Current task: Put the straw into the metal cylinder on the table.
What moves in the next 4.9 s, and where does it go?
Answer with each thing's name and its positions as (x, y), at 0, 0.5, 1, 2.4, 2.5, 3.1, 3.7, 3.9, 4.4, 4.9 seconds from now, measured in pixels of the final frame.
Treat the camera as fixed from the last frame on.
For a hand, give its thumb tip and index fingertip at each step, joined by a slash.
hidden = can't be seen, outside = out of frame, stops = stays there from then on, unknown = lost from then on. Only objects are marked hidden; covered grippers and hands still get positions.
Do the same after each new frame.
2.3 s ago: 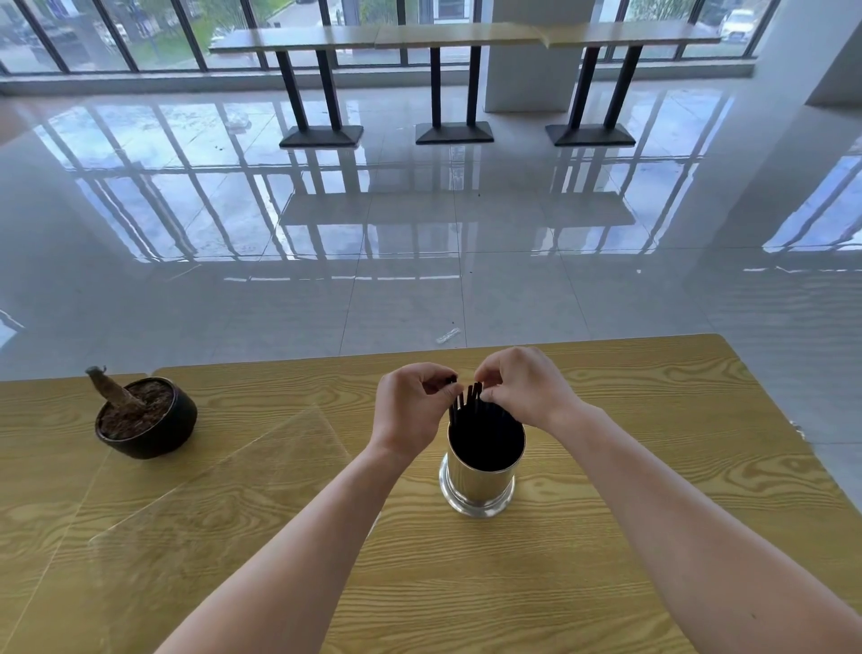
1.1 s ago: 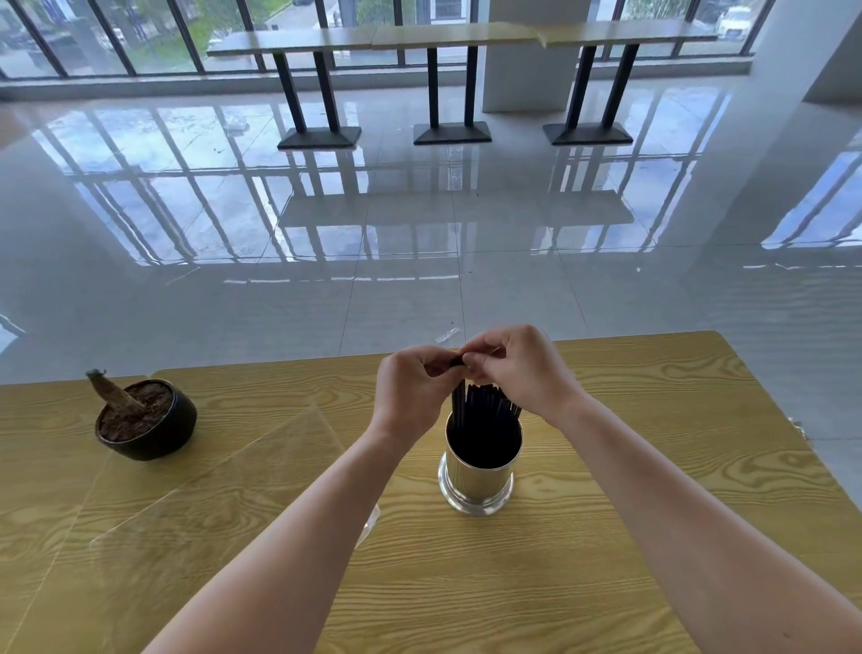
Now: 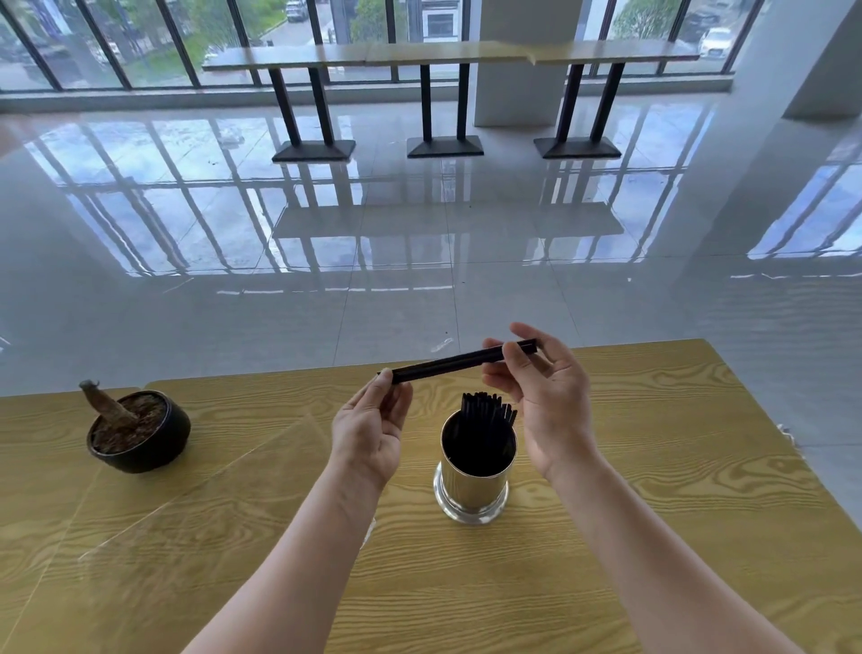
small bunch of black straws: (458, 363) (533, 372) hidden hidden hidden hidden hidden hidden hidden hidden
single black straw: hidden hidden hidden hidden hidden hidden hidden hidden (452, 373) (425, 335)
pair of black straws: hidden hidden hidden hidden hidden hidden hidden hidden (500, 390) (513, 372)
left hand: (395, 375)/(394, 377) (444, 408)/(439, 399) (465, 439)/(456, 410) (459, 401)/(466, 406) (462, 402)/(472, 402) (466, 400)/(469, 399) (471, 398)/(482, 398) (461, 388)/(465, 380) (424, 315)/(421, 303) (352, 346)/(348, 353)
right hand: (508, 350)/(511, 330) (553, 333)/(556, 335) (477, 419)/(476, 409) (499, 394)/(485, 392) (496, 398)/(486, 396) (497, 387)/(497, 382) (493, 388)/(490, 384) (494, 387)/(491, 382) (504, 358)/(501, 348) (534, 320)/(533, 309)

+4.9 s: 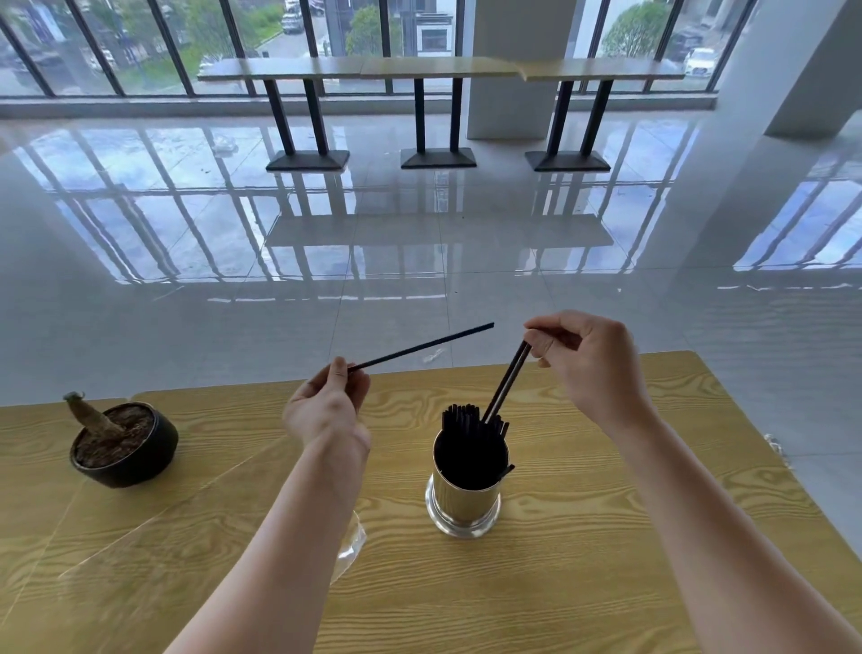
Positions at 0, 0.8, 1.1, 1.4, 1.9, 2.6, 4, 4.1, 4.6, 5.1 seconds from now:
single black straw: (418, 348) (459, 356) (422, 345) (421, 335) (482, 358) (466, 364) (462, 363) (470, 373) (501, 409) hidden
pair of black straws: (505, 386) (492, 379) (521, 361) (545, 307) (473, 319) (463, 345) (465, 363) (474, 372) (507, 409) hidden
left hand: (344, 359)/(341, 365) (407, 393)/(410, 389) (365, 370)/(360, 364) (369, 339)/(369, 321) (430, 349)/(408, 315) (388, 332)/(390, 328) (454, 332)/(454, 319) (461, 338)/(456, 312) (437, 447)/(430, 419) (444, 439)/(425, 401)
right hand: (526, 334)/(525, 323) (511, 318)/(512, 312) (558, 299)/(559, 294) (632, 262)/(633, 260) (560, 322)/(563, 316) (537, 357)/(537, 347) (460, 389)/(462, 390) (462, 391)/(465, 395) (481, 423)/(481, 424) (473, 431)/(489, 396)

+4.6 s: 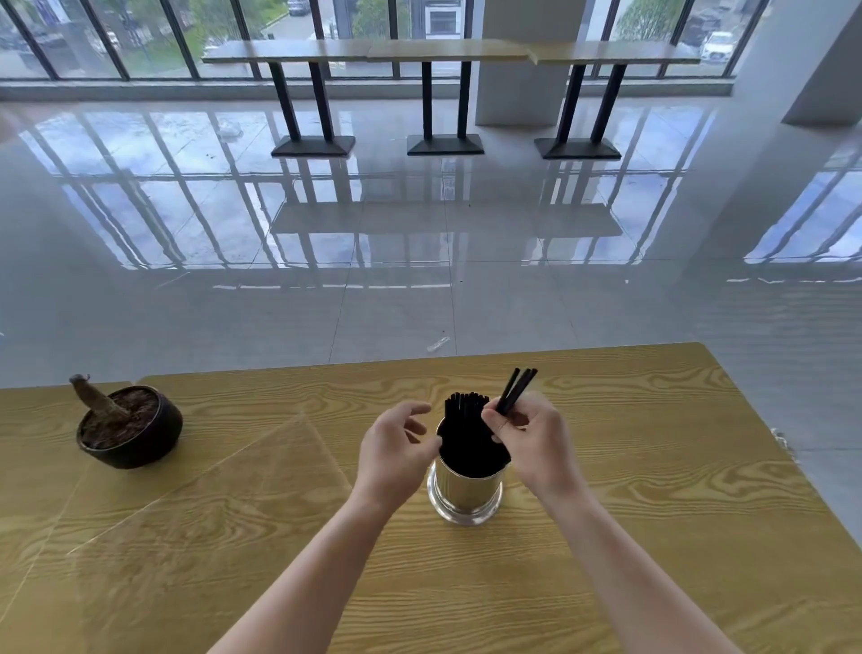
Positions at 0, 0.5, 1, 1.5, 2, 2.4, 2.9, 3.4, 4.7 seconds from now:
left hand: (439, 435)/(432, 407) (447, 427)/(428, 389) (443, 424)/(429, 389) (448, 422)/(439, 400) (449, 420)/(444, 406) (461, 427)/(456, 402) (466, 425)/(444, 394) (462, 420)/(466, 414) (454, 435)/(445, 382)
right hand: (484, 412)/(484, 413) (476, 419)/(492, 385) (542, 427)/(544, 412) (493, 444)/(496, 443) (499, 425)/(516, 402) (477, 422)/(477, 423) (480, 420)/(488, 413) (480, 417)/(477, 403) (474, 417)/(472, 378)

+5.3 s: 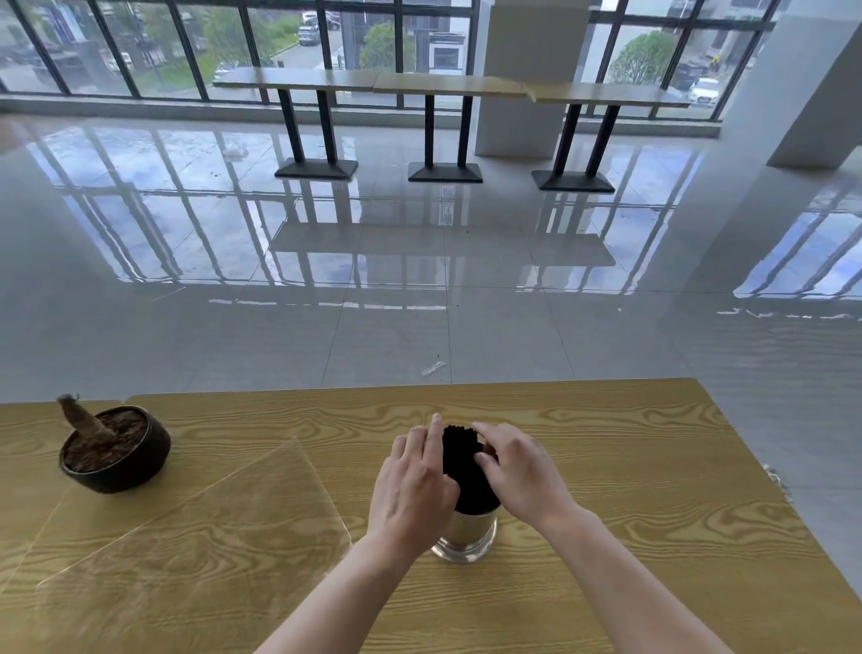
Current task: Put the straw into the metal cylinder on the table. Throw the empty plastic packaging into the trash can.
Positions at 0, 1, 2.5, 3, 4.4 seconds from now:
clear plastic packaging: (199, 564) (199, 564) (62, 644) outside outside
left hand: (442, 474)/(430, 411) (364, 476)/(344, 421) outside outside outside
right hand: (477, 450)/(474, 413) (421, 423)/(412, 401) (343, 550)/(340, 550) (320, 537)/(315, 526) (172, 630)/(183, 612)

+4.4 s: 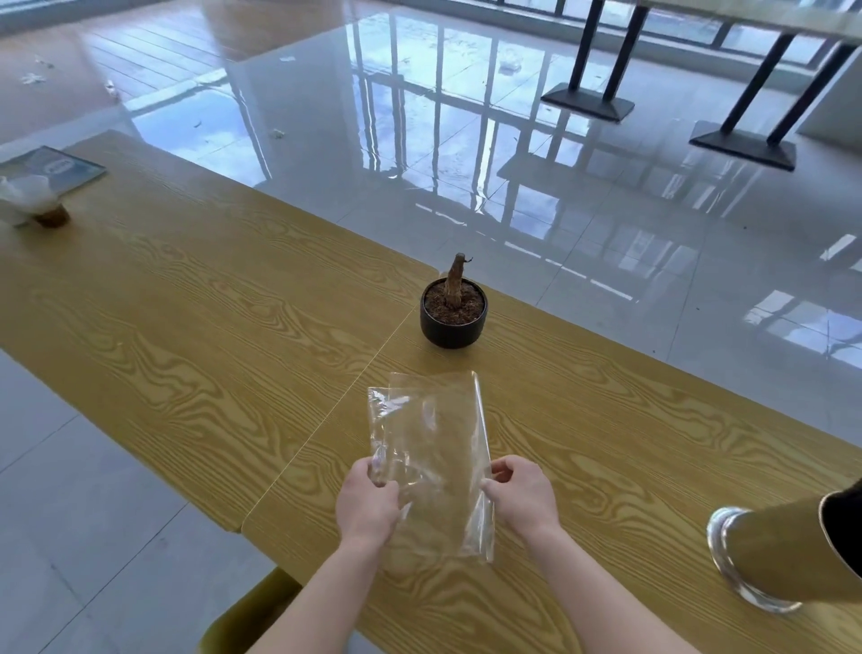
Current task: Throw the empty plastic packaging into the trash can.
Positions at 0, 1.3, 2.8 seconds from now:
clear plastic packaging: (431, 468) outside (266, 642)
left hand: (389, 484)/(384, 465) outside outside/(253, 651)
right hand: (483, 481)/(488, 471) outside/(167, 623) (305, 621)/(301, 616)

